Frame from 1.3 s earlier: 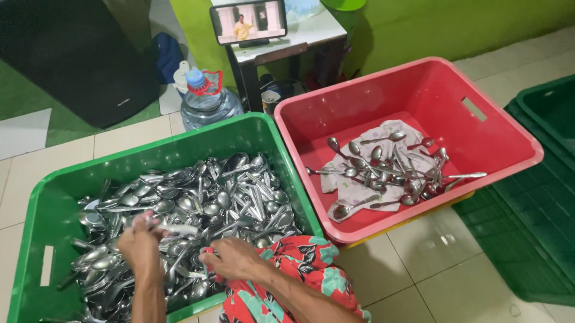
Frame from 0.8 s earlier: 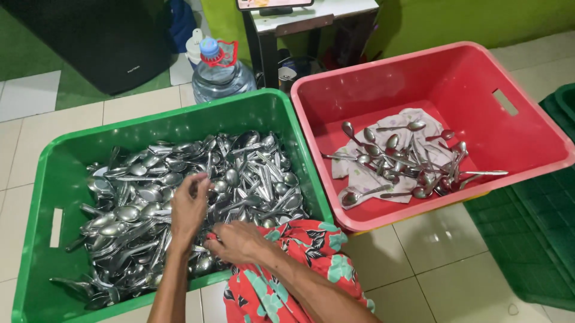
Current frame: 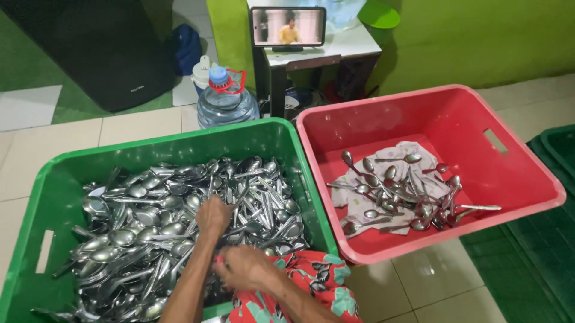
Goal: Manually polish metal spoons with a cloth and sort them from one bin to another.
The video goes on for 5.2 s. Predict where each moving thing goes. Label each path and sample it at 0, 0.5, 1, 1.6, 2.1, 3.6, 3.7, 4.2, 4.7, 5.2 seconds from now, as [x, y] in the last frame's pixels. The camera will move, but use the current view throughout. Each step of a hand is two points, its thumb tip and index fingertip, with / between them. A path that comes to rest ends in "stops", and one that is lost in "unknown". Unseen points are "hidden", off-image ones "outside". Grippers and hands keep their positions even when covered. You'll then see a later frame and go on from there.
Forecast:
red floral cloth: [301, 285] [283, 297] [284, 296] [284, 293] [284, 291] [286, 295] [288, 296] [286, 296] [287, 303] [290, 299]
metal spoon: [211, 190] [229, 228] [243, 233] [228, 236] [249, 248] hidden hidden [220, 205] [248, 231] [246, 233]
left hand: [226, 207]/[219, 212] [230, 225]/[228, 221] [239, 241]/[242, 243] [233, 236]/[238, 234] [248, 244]/[252, 247] [229, 218]/[254, 237] [225, 216]/[237, 226] [217, 224]/[230, 224] [248, 242]/[255, 254] [239, 241]/[249, 256]
right hand: [219, 267]/[230, 268] [255, 216]/[252, 206] [261, 207]/[257, 199] [242, 233]/[237, 225] [266, 210]/[263, 207] [250, 225]/[245, 216] [242, 242]/[235, 234] [257, 218]/[260, 211] [257, 209]/[258, 209] [252, 223]/[251, 219]

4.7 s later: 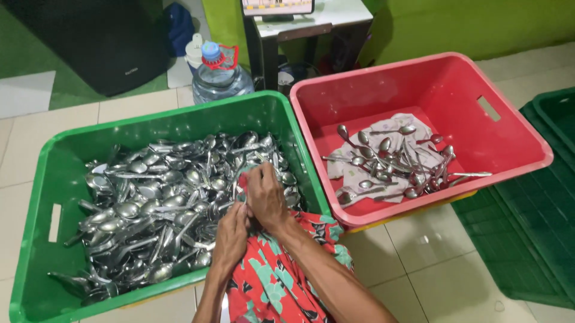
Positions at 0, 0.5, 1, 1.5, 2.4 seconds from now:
left hand: [244, 208]/[251, 219] [235, 209]/[246, 222] [232, 208]/[240, 208] [246, 212]/[252, 220] [231, 212]/[234, 207]
right hand: [250, 176]/[250, 176] [246, 189]/[245, 186] [257, 173]/[258, 172] [268, 165]/[267, 166] [241, 188]/[240, 180]

